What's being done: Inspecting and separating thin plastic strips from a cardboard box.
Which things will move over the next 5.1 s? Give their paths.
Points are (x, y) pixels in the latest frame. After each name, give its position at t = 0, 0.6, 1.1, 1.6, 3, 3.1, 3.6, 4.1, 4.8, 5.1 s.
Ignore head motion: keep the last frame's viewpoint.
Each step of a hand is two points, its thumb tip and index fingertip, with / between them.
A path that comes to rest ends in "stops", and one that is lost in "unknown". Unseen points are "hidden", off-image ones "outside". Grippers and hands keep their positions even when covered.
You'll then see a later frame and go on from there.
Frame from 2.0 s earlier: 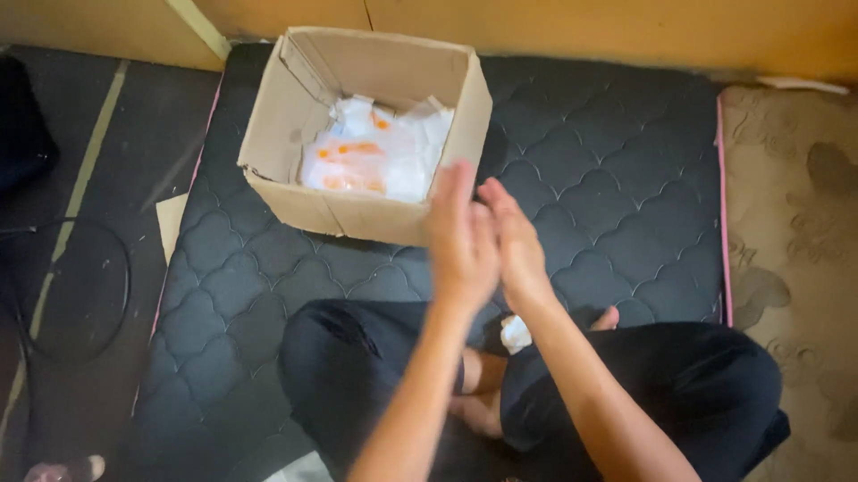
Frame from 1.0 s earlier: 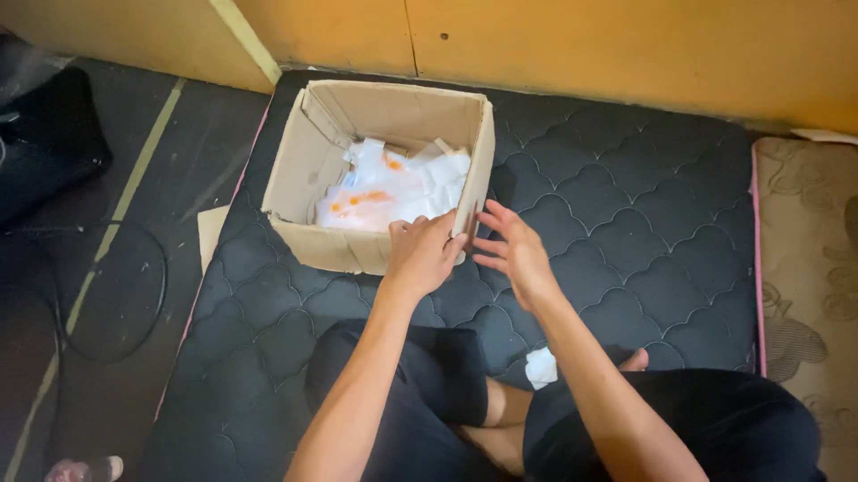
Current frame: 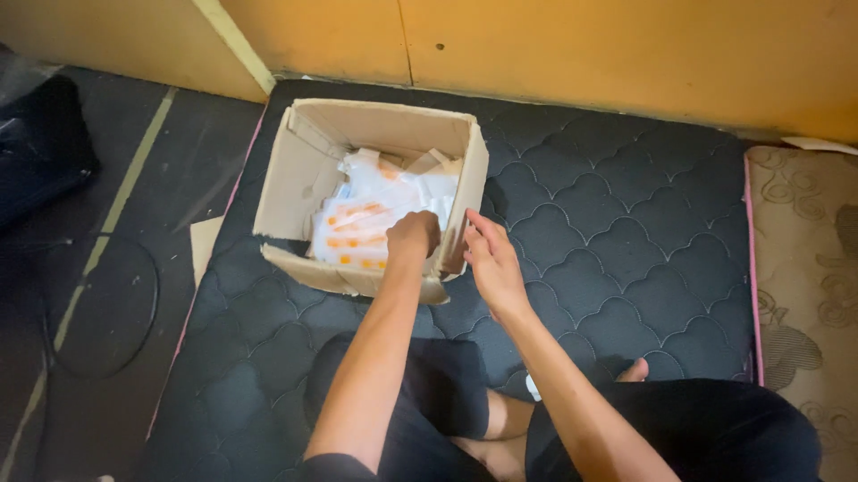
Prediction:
clear plastic strip with orange print: hidden (515, 295) (519, 307) (512, 331) (502, 347) (505, 345) (512, 315) (522, 334) (507, 303) (508, 295)
crumpled white paper scrap: (532, 387) (532, 387) (532, 387) (520, 391) (506, 391) stops
left hand: (426, 249)/(431, 238) (510, 279)/(517, 273) (523, 286)/(529, 290) (522, 288)/(528, 290) (521, 299)/(535, 307) (521, 297)/(534, 304) (488, 294)/(500, 301) (497, 320)/(499, 308) (451, 297)/(460, 295) (453, 295)/(463, 293)
right hand: (470, 230)/(466, 213) (544, 283)/(528, 267) (550, 279)/(533, 274) (510, 380)/(506, 377) (528, 285)/(526, 286) (527, 280)/(525, 278) (520, 316)/(512, 320) (513, 327)/(516, 332) (560, 305)/(560, 298) (572, 288)/(566, 276)

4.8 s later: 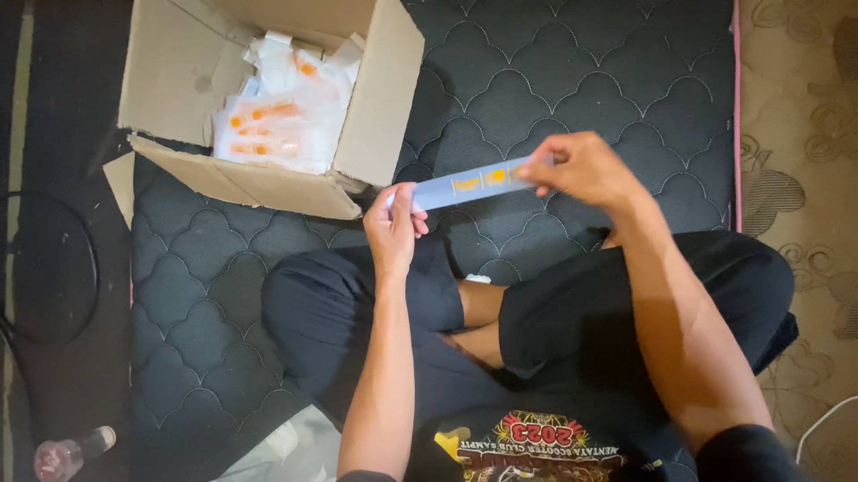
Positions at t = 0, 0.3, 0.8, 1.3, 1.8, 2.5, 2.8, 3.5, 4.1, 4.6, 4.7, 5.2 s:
clear plastic strip with orange print: (466, 186) (467, 177) (484, 176) (496, 184) (502, 184) (493, 185) (489, 162) (484, 175) (482, 178) (469, 180) (470, 183) (478, 187)
left hand: (404, 189)/(416, 187) (407, 187)/(418, 184) (427, 197)/(430, 192) (479, 168)/(473, 148) (515, 167)/(517, 184) (445, 214)/(452, 213) (442, 206)/(448, 206) (445, 212)/(450, 211) (436, 207)/(445, 207) (428, 208)/(428, 190) (429, 209)/(432, 191) (477, 182)/(456, 142)
right hand: (525, 177)/(525, 170) (536, 155)/(529, 143) (560, 135)/(554, 126) (544, 143)/(534, 137) (523, 155)/(515, 146) (547, 136)/(543, 128) (465, 211)/(464, 202) (534, 131)/(527, 133) (539, 135)/(534, 134) (528, 154)/(527, 135) (528, 166)/(526, 141) (514, 163)/(506, 160)

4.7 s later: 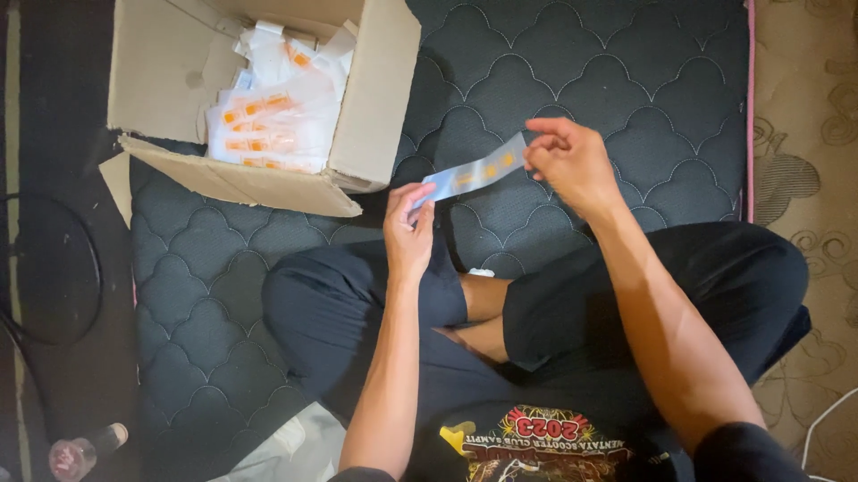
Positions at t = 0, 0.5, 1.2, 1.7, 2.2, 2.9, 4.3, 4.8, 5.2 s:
clear plastic strip with orange print: (471, 174) (479, 179) (487, 173) (489, 166) (487, 166) (483, 164) (502, 178) (483, 168) (482, 168)
left hand: (429, 201)/(432, 183) (478, 173)/(455, 132) (425, 203)/(431, 193) (420, 196)/(428, 191) (422, 199)/(428, 191) (419, 196)/(422, 186) (487, 191)/(487, 191) (406, 183)/(415, 181) (403, 180)/(415, 178)
right hand: (531, 155)/(528, 129) (516, 153)/(508, 150) (558, 117)/(554, 113) (476, 189)/(479, 190) (522, 135)/(516, 161) (547, 122)/(537, 125) (558, 129)/(549, 122) (560, 124)/(553, 122) (556, 121)/(535, 125)

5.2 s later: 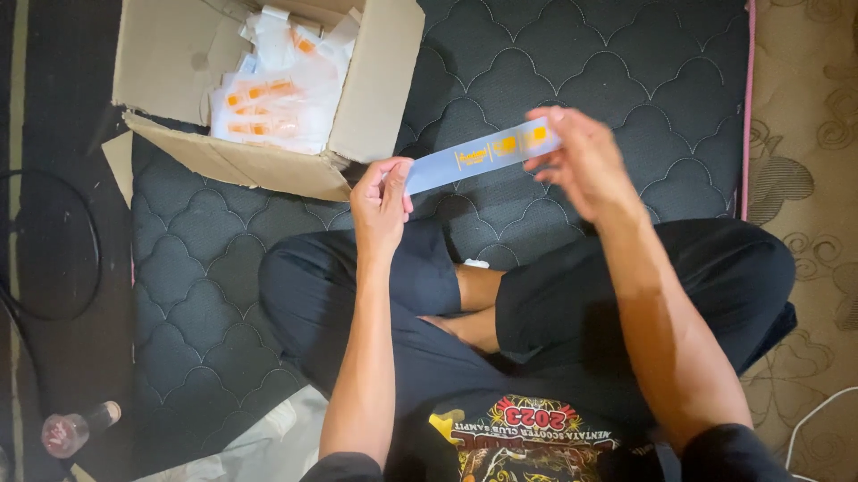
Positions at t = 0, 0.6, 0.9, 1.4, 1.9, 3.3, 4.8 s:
clear plastic strip with orange print: (479, 157) (506, 154) (497, 159) (461, 159) (468, 171) (475, 161) (475, 178)
left hand: (400, 165)/(413, 164) (431, 162)/(441, 158) (416, 173)/(426, 168) (386, 174)/(392, 166) (390, 178)/(397, 179) (388, 176)/(401, 169) (383, 186)/(398, 179)
right hand: (552, 112)/(532, 116) (455, 194)/(459, 189) (493, 149)/(477, 162) (534, 121)/(524, 137) (547, 145)/(534, 156) (556, 137)/(541, 136) (542, 169)/(535, 158)

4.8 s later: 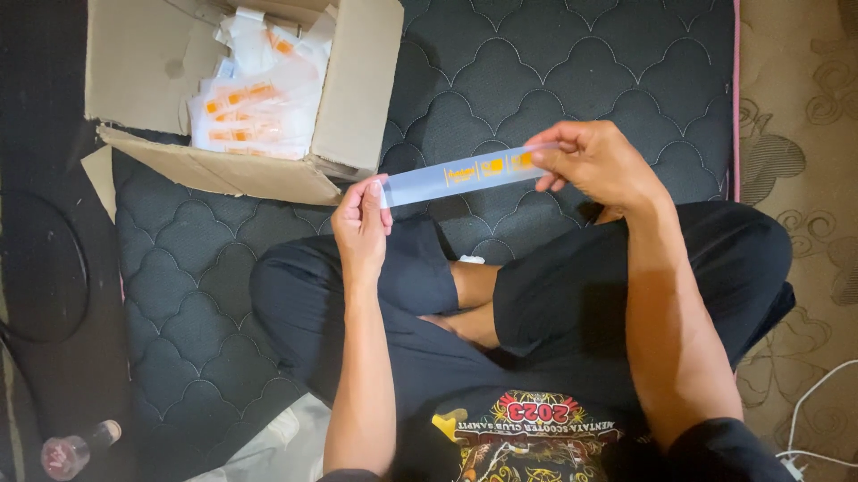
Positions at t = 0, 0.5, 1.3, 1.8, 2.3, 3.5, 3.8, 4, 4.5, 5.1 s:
clear plastic strip with orange print: (466, 174) (467, 169) (483, 148) (482, 178) (481, 167) (494, 143) (480, 144) (460, 147) (437, 165) (486, 153)
left hand: (373, 187)/(388, 179) (377, 185)/(390, 177) (396, 195)/(405, 169) (508, 159)/(508, 174) (408, 195)/(412, 200) (401, 174)/(413, 169) (384, 180)/(397, 174) (371, 183)/(382, 177) (384, 182)/(399, 178) (422, 186)/(410, 158)
right hand: (534, 161)/(526, 150) (540, 146)/(533, 130) (542, 127)/(538, 110) (523, 140)/(517, 139) (556, 110)/(551, 110) (493, 143)/(488, 177) (523, 124)/(517, 149) (556, 108)/(538, 117) (498, 147)/(486, 160) (539, 113)/(534, 105)

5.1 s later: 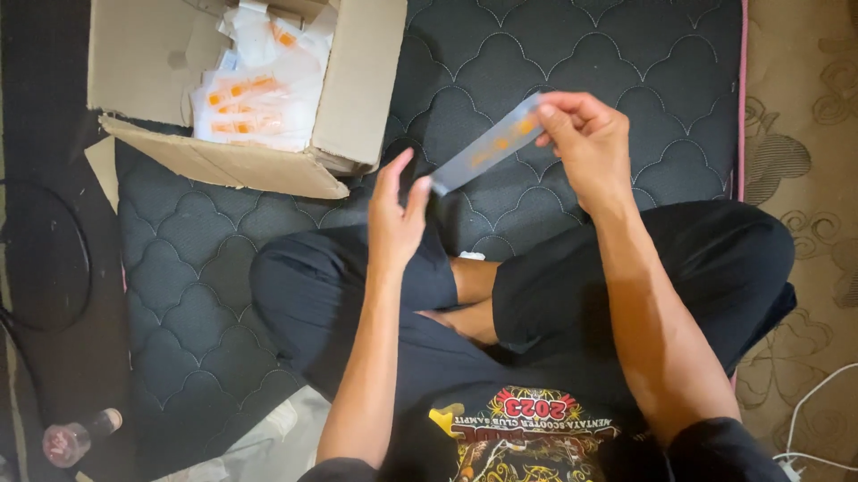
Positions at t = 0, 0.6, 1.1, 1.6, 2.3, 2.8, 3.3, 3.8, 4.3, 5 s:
clear plastic strip with orange print: (487, 147) (488, 178) (483, 159) (479, 163) (473, 156) (471, 156) (471, 156) (471, 155) (471, 156) (447, 174)
left hand: (422, 180)/(411, 152) (488, 191)/(490, 198) (423, 200)/(426, 199) (404, 189)/(413, 182) (391, 185)/(386, 169) (384, 181)/(385, 179) (381, 180)/(384, 166) (379, 181)/(386, 176) stops
right hand: (541, 108)/(536, 100) (538, 114)/(536, 103) (556, 102)/(556, 97) (552, 139)/(540, 109) (549, 124)/(551, 100) (554, 122)/(550, 101) (554, 122)/(552, 104) (555, 122)/(553, 105) (553, 120)/(554, 106) (444, 175)/(450, 172)

